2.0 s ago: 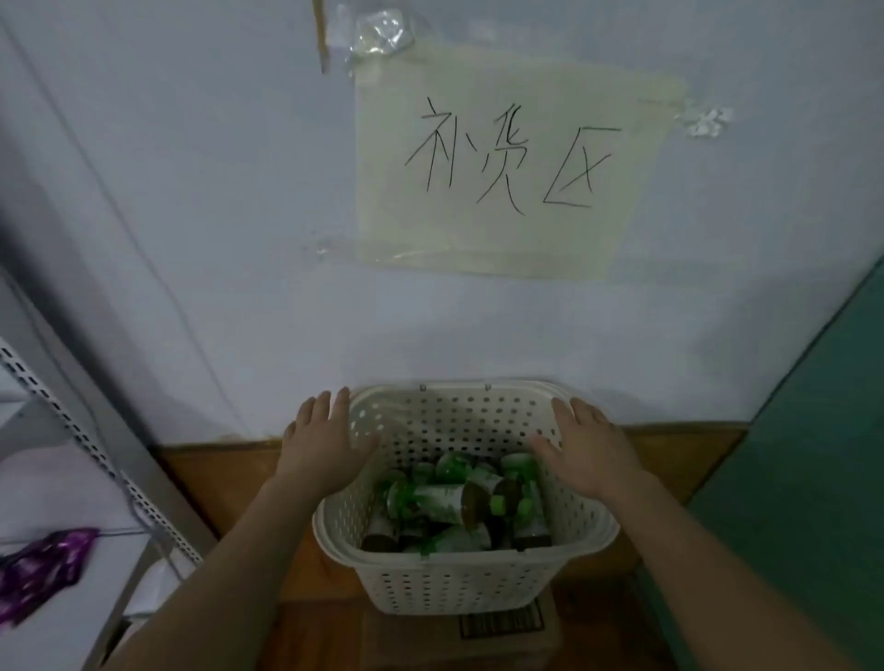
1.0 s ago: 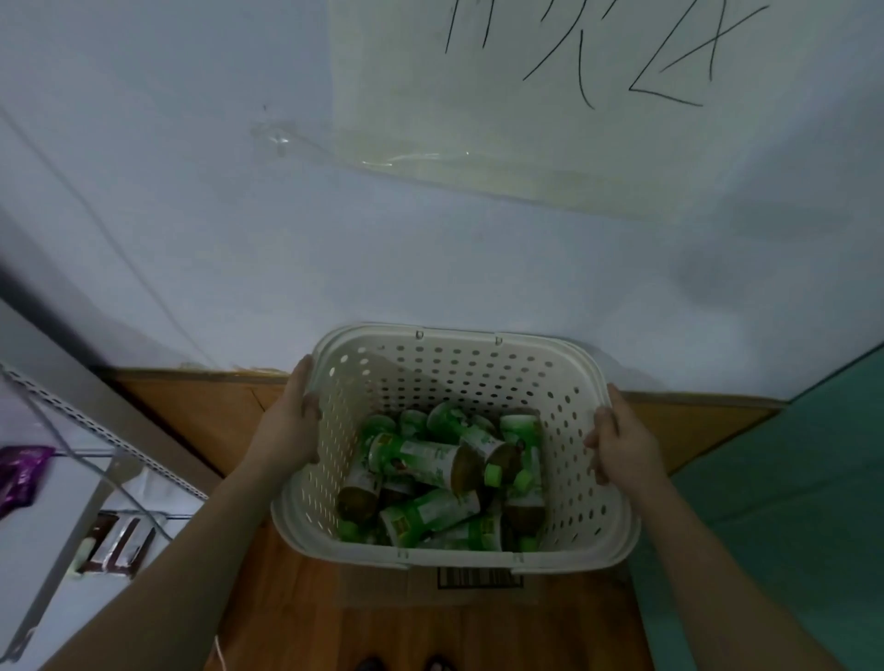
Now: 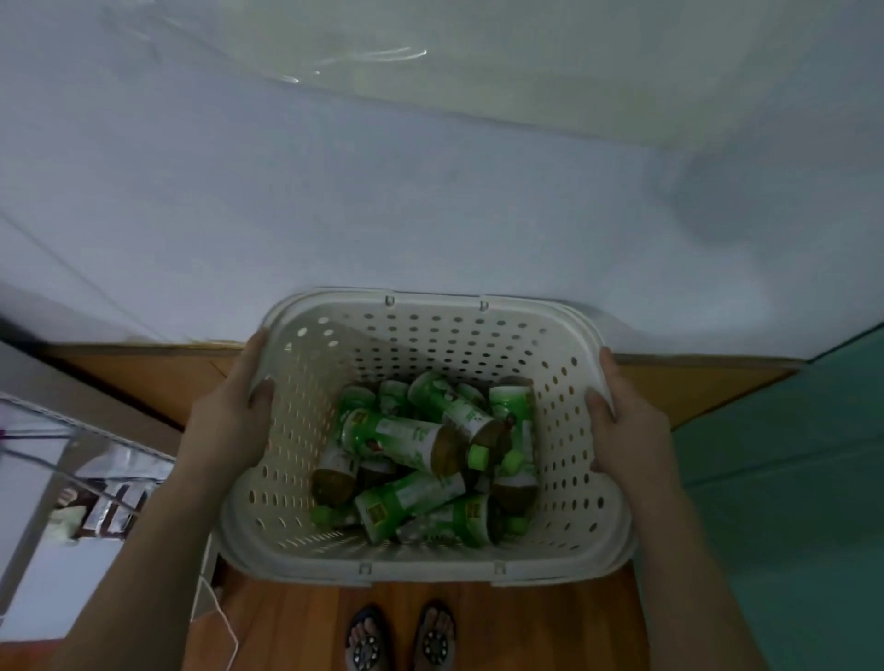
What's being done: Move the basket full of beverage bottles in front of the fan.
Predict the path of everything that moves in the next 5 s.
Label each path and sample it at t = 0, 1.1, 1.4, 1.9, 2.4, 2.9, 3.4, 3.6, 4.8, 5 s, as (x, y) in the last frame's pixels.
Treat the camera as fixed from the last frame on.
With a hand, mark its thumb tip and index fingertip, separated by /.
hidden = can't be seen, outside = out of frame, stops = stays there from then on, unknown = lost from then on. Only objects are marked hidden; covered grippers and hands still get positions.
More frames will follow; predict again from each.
white perforated plastic basket: (428, 443) outside outside outside hidden hidden hidden hidden hidden hidden
left hand: (268, 380)/(259, 326) (479, 405)/(516, 342) (625, 570)/(697, 520) outside unknown
right hand: (587, 392)/(603, 347) outside outside unknown

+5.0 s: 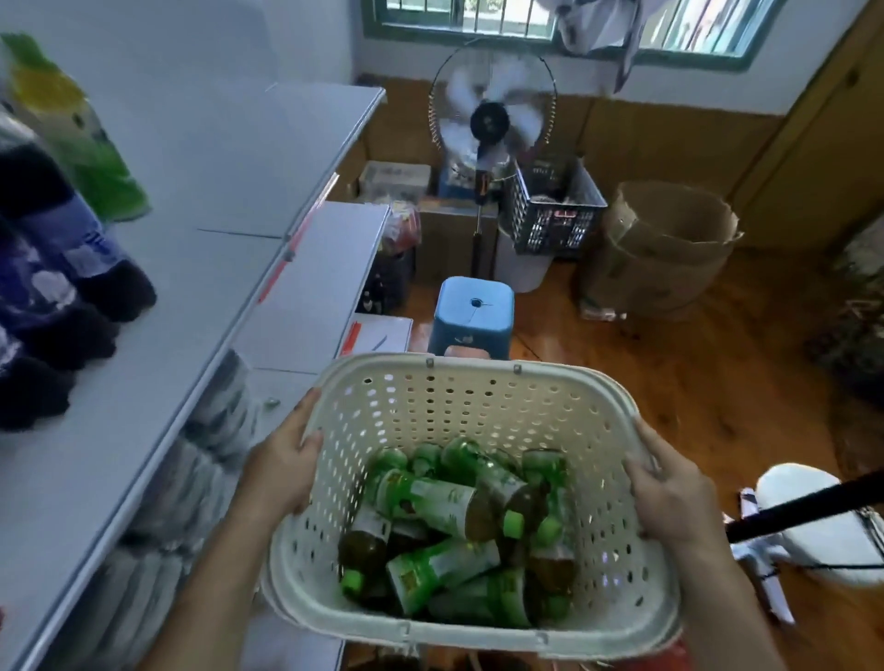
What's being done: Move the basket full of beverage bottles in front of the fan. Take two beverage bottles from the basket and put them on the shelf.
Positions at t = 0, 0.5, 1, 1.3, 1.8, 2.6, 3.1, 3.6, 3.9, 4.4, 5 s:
white perforated plastic basket: (472, 508) (493, 334) (490, 255) (484, 232) (485, 225) (481, 226) stops
green tea bottle: (445, 506) (445, 506) (445, 506) (445, 506) (445, 506) (445, 506) (445, 506) (471, 268) (470, 256) (468, 207) (449, 150)
green tea bottle: (499, 483) (499, 483) (499, 483) (499, 483) (499, 483) (499, 483) (499, 483) (499, 483) (493, 242) (490, 202) (474, 139)
left hand: (314, 433)/(317, 386) (383, 295)/(385, 262) (405, 234)/(407, 210) (413, 213)/(415, 193) (426, 213)/(422, 196) (427, 218)/(418, 200) (472, 249)/(465, 239) (471, 274)/(472, 260) (472, 261)/(465, 253) (472, 201)/(466, 208) (459, 139)/(453, 146)
right hand: (630, 458)/(635, 420) (600, 313)/(605, 292) (574, 245)/(580, 229) (562, 228)/(569, 217) (549, 223)/(556, 216) (543, 226)/(553, 215) (510, 261)/(512, 248) (506, 273)/(506, 257) (504, 249)/(507, 241) (496, 181)/(499, 193) (468, 105)/(472, 119)

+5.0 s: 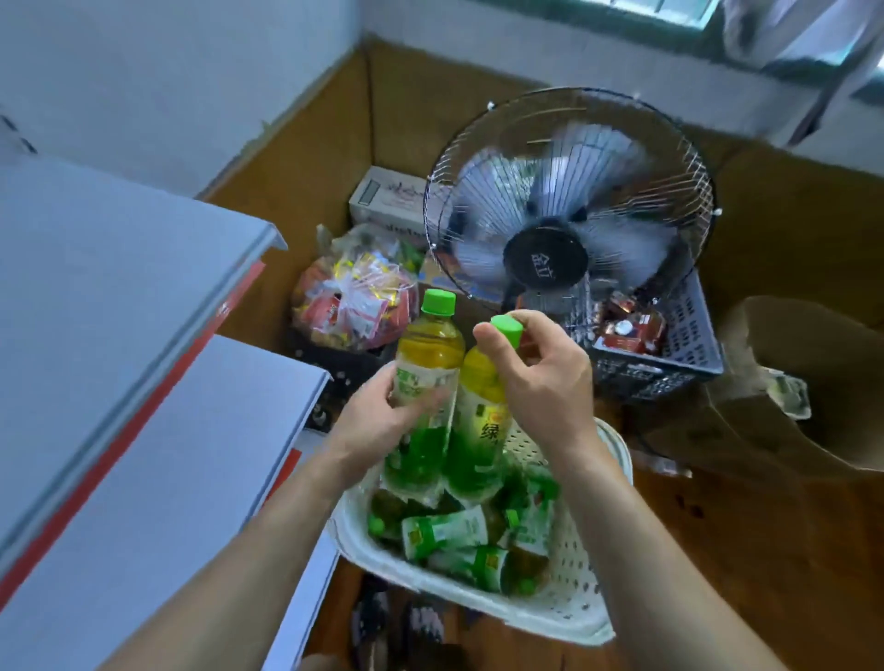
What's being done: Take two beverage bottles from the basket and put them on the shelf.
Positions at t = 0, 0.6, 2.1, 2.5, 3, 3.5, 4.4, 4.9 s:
green tea bottle: (421, 398) (111, 440) hidden hidden hidden hidden hidden hidden
green tea bottle: (482, 412) (245, 403) hidden hidden hidden hidden hidden hidden
left hand: (448, 387)/(439, 370) (154, 380)/(120, 332) unknown
right hand: (486, 322)/(494, 329) (91, 150)/(193, 186) unknown

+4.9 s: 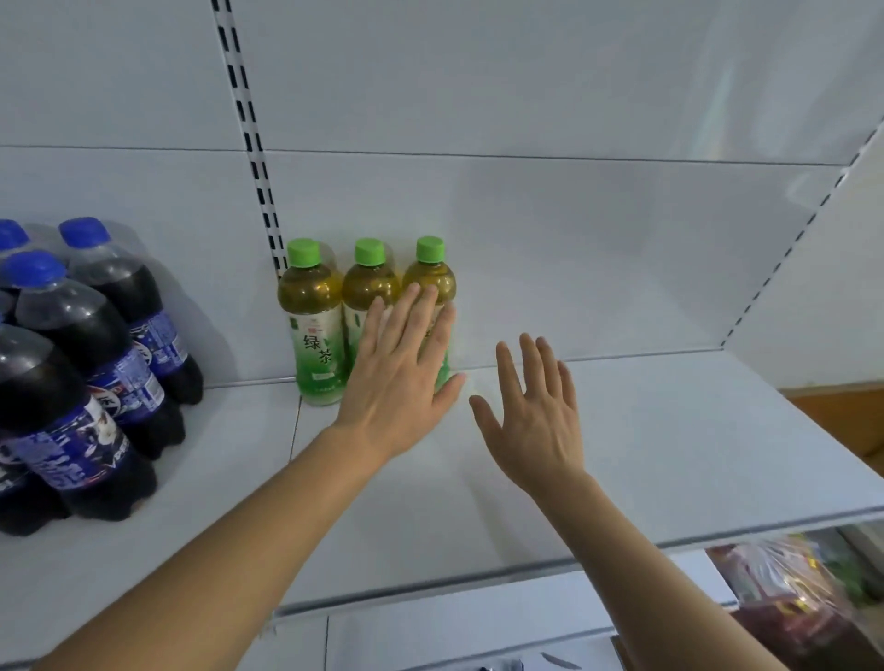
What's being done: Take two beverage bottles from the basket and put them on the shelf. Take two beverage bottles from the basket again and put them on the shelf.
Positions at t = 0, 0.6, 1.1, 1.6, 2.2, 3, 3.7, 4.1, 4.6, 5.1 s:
green tea bottle: hidden hidden outside outside outside outside outside outside (883, 640) (685, 441)
green tea bottle: hidden hidden outside outside outside outside outside outside outside (774, 470)
left hand: (462, 371)/(443, 302) (808, 649)/(789, 541) outside outside outside outside outside outside (852, 600)/outside (715, 438)/(683, 384)
right hand: (478, 398)/(509, 350) outside outside outside outside outside outside outside outside (742, 532)/(797, 466)

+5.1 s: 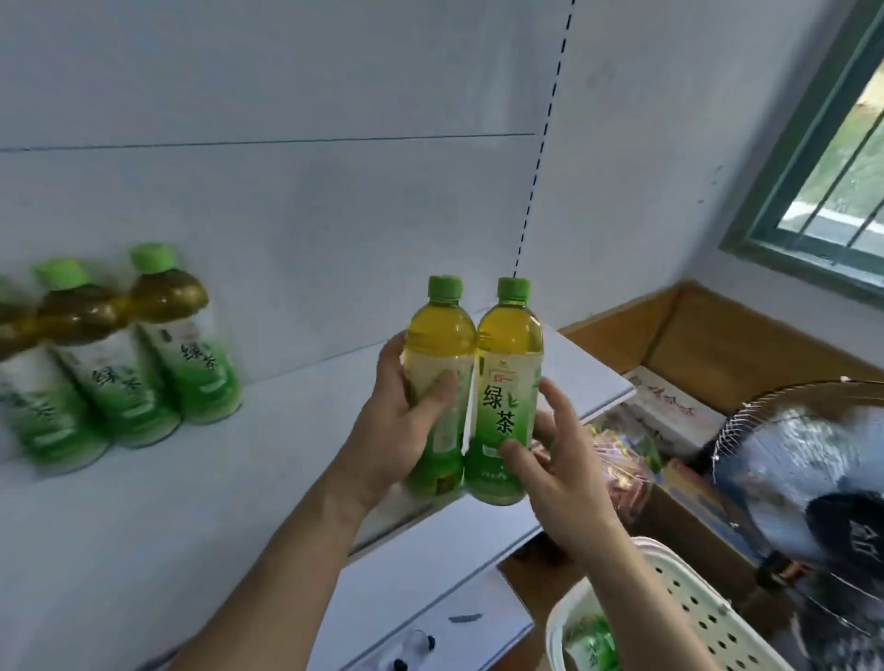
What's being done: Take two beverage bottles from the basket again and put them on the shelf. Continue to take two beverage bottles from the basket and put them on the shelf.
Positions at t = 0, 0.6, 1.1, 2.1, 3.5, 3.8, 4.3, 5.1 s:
green tea bottle: (437, 390) (315, 360) (298, 350) (252, 320) (243, 317) (243, 317) hidden hidden
green tea bottle: (503, 393) (375, 343) (360, 338) (308, 304) (302, 300) (302, 300) hidden hidden
left hand: (458, 380)/(436, 340) (357, 359)/(280, 300) (304, 383)/(263, 262) (257, 346)/(214, 243) (362, 360)/(338, 300) (492, 421)/(474, 357) (705, 608)/(699, 545) outside/(634, 639)
right hand: (510, 450)/(530, 383) (389, 404)/(401, 327) (360, 411)/(382, 328) (319, 362)/(339, 293) (389, 373)/(414, 327) (512, 436)/(541, 391) (744, 639)/(783, 606) outside

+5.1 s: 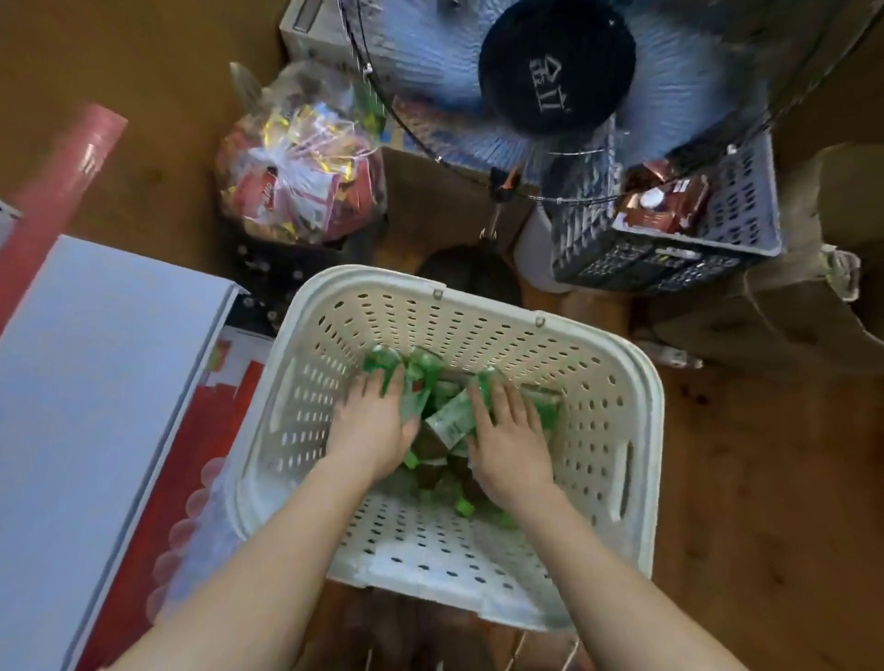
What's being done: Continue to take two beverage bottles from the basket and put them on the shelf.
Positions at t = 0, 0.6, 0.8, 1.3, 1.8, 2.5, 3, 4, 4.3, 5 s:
green tea bottle: (414, 390) (414, 390) (414, 390) (420, 408) (420, 397) (414, 369) (405, 384) outside hidden hidden
green tea bottle: (453, 419) (453, 419) (453, 419) (467, 421) (467, 410) (461, 395) (463, 393) outside hidden hidden
left hand: (414, 414)/(396, 364) (418, 432)/(400, 395) (409, 433)/(394, 405) (421, 435)/(393, 390) (406, 374)/(415, 376) (439, 378)/(423, 361) (415, 365)/(414, 360) unknown
right hand: (468, 433)/(477, 385) (456, 446)/(444, 394) (463, 445)/(443, 408) (474, 454)/(450, 409) (455, 426)/(474, 381) (459, 400)/(476, 364) (473, 384)/(487, 340) unknown

